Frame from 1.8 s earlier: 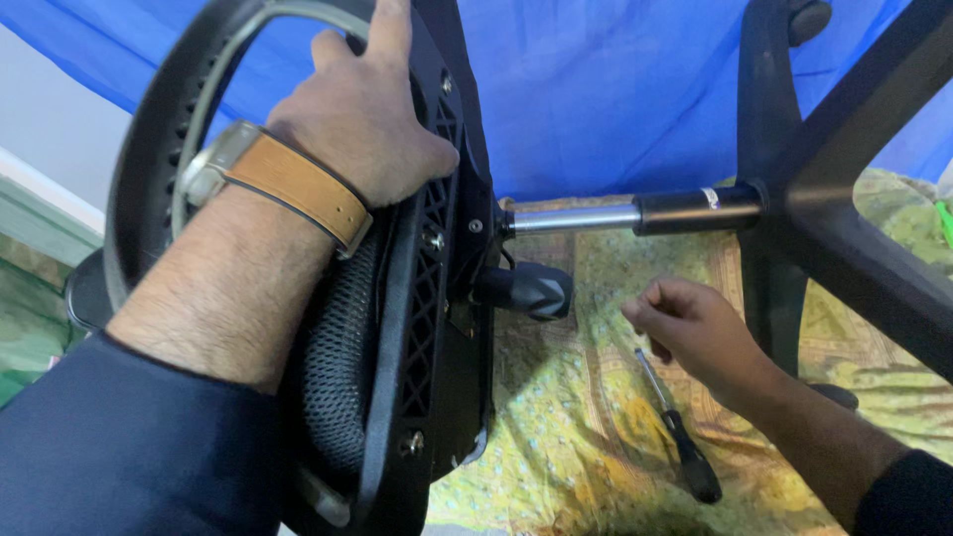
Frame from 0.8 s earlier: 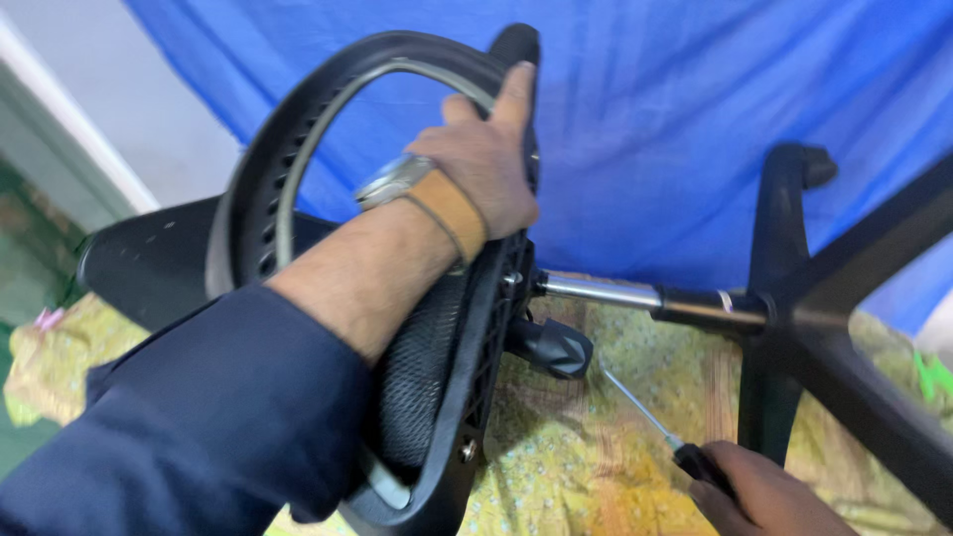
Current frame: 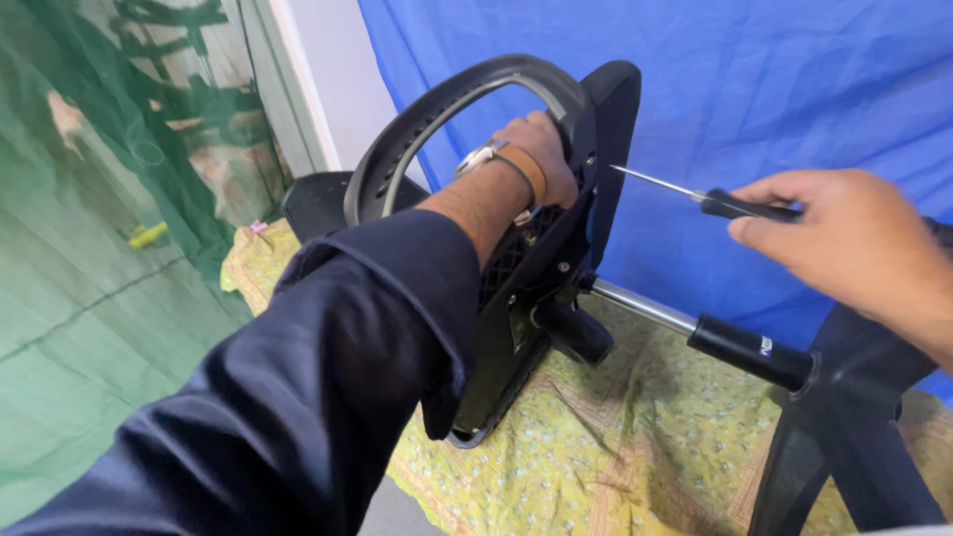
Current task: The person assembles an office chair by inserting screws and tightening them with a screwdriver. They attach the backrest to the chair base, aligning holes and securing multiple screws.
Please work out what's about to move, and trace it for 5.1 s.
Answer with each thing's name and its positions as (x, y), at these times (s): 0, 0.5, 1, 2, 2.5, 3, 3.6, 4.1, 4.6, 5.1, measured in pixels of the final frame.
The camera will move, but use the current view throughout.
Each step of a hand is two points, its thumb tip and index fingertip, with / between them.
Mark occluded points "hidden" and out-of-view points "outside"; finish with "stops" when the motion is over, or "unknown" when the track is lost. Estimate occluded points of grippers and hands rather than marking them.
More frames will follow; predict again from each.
black-handled screwdriver: (715, 201) (697, 194) (698, 201) (693, 200) (704, 195) (707, 185) (697, 195) (687, 207) (691, 202) (691, 193)
left hand: (569, 200)/(535, 133) (555, 184)/(528, 134) stops
right hand: (746, 238)/(743, 210) (696, 227)/(693, 204) (691, 233)/(686, 210) (698, 215)/(696, 215) (701, 216)/(704, 206) (705, 203)/(716, 197) (695, 216)/(705, 208) (679, 229)/(686, 228) (677, 200)/(678, 227) (674, 193)/(676, 224)

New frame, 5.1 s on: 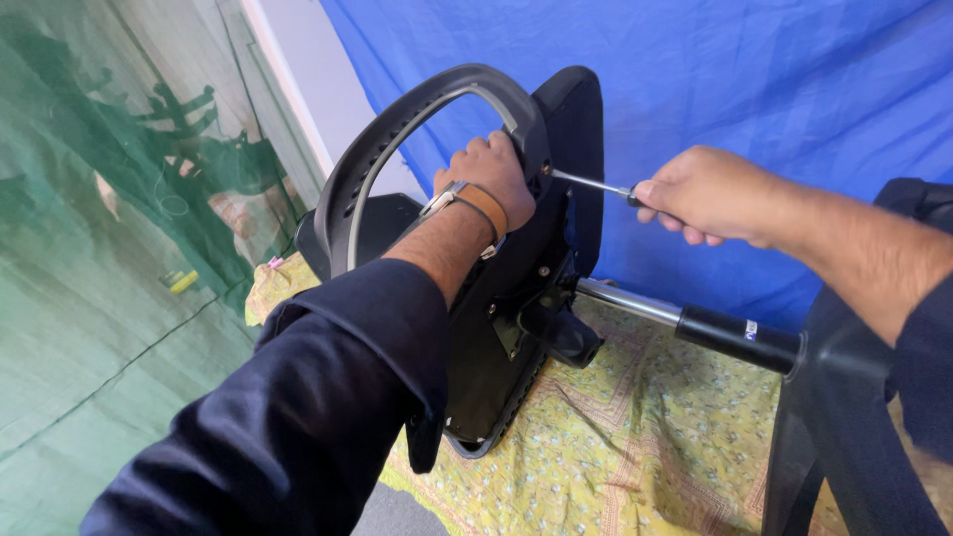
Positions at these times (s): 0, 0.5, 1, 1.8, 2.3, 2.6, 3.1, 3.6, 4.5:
black-handled screwdriver: (637, 195) (641, 183) (642, 183) (640, 204) (632, 195) (639, 207) (651, 222) (649, 235) (634, 213)
right hand: (634, 192)/(643, 222) (646, 198)/(665, 197) (649, 202)/(675, 198) (616, 192)/(629, 229) (625, 213)/(650, 209) (624, 181)/(603, 220) (646, 230)/(640, 225) (656, 273)/(649, 252) (657, 228)/(656, 236)

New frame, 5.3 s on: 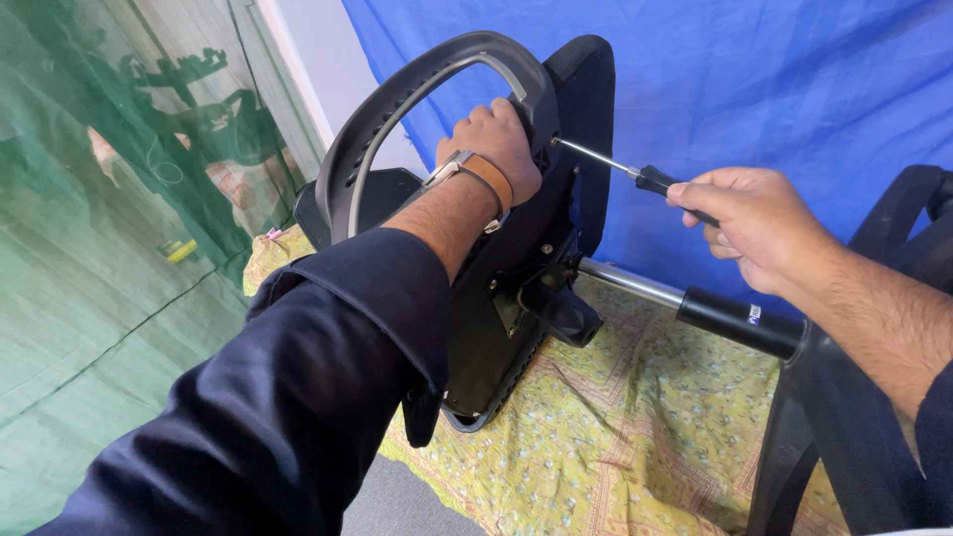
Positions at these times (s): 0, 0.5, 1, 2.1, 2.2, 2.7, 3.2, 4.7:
black-handled screwdriver: (651, 180) (652, 183) (652, 168) (654, 161) (651, 165) (654, 165) (651, 161) (650, 188)
right hand: (678, 195)/(676, 205) (681, 197)/(678, 209) (678, 189)/(685, 177) (674, 177)/(683, 169) (665, 176)/(675, 171) (661, 179)/(683, 174) (662, 179)/(689, 169) (635, 174)/(642, 203)

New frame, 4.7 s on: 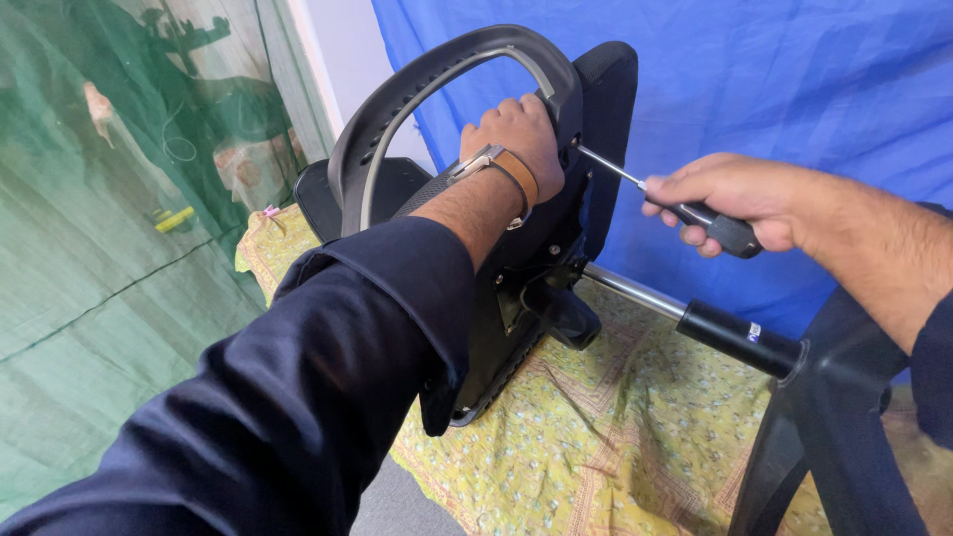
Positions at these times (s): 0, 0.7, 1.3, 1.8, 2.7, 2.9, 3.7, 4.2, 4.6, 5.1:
black-handled screwdriver: (664, 201) (661, 202) (668, 189) (660, 187) (652, 206) (694, 228) (665, 189) stops
right hand: (651, 186)/(655, 215) (640, 202)/(651, 213) (648, 166)/(643, 208) (644, 177)/(649, 209) (645, 181)/(617, 202) (669, 213)/(659, 215) (677, 219)/(690, 200) (675, 216)/(682, 196) stops

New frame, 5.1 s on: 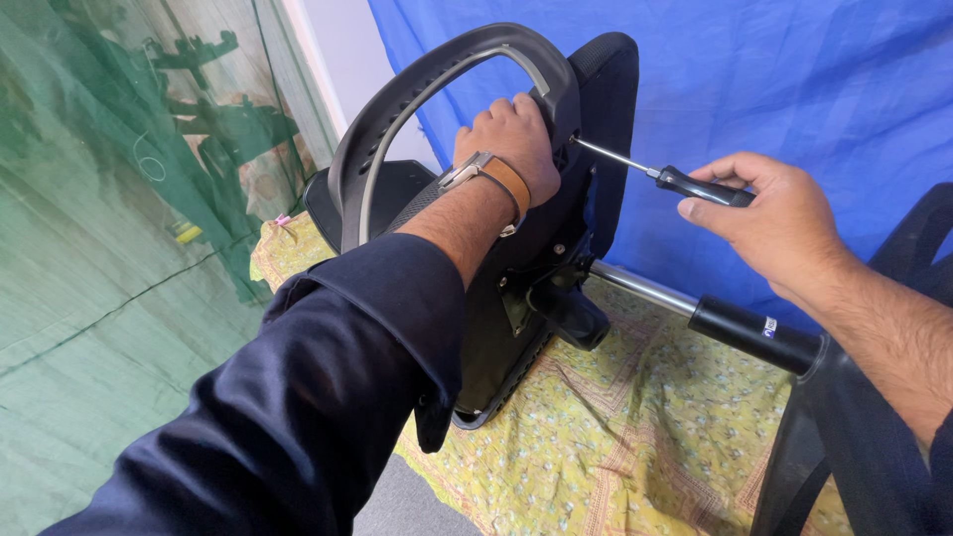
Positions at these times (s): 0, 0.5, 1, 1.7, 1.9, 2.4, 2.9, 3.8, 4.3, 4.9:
right hand: (681, 212)/(687, 187) (681, 210)/(685, 184) (704, 185)/(713, 190) (685, 188)/(697, 185) (689, 217)/(708, 186) (674, 198)/(680, 197) (674, 186)/(690, 206) (671, 207)/(675, 204) (675, 180)/(681, 203) (663, 172)/(657, 212)

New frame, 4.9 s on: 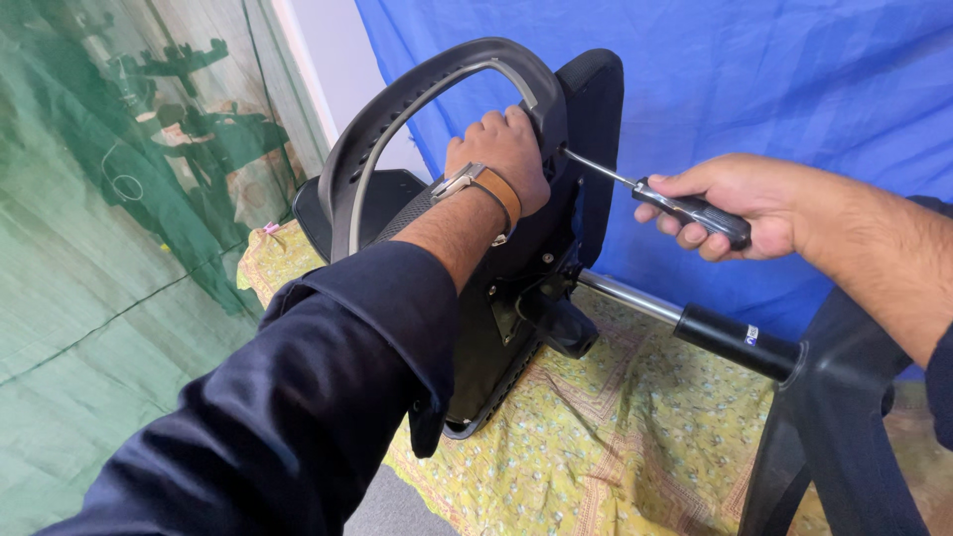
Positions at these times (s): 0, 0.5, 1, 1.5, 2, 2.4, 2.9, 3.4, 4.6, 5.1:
black-handled screwdriver: (652, 195) (652, 191) (653, 179) (645, 202) (651, 194) (650, 206) (711, 294) (658, 185) stops
right hand: (651, 180)/(646, 219) (643, 184)/(653, 216) (649, 192)/(676, 195) (621, 199)/(640, 216) (626, 180)/(610, 198) (624, 202)/(634, 211) (711, 315)/(702, 289) (678, 212)/(680, 190) (667, 197)/(658, 200) (652, 200)/(677, 207)

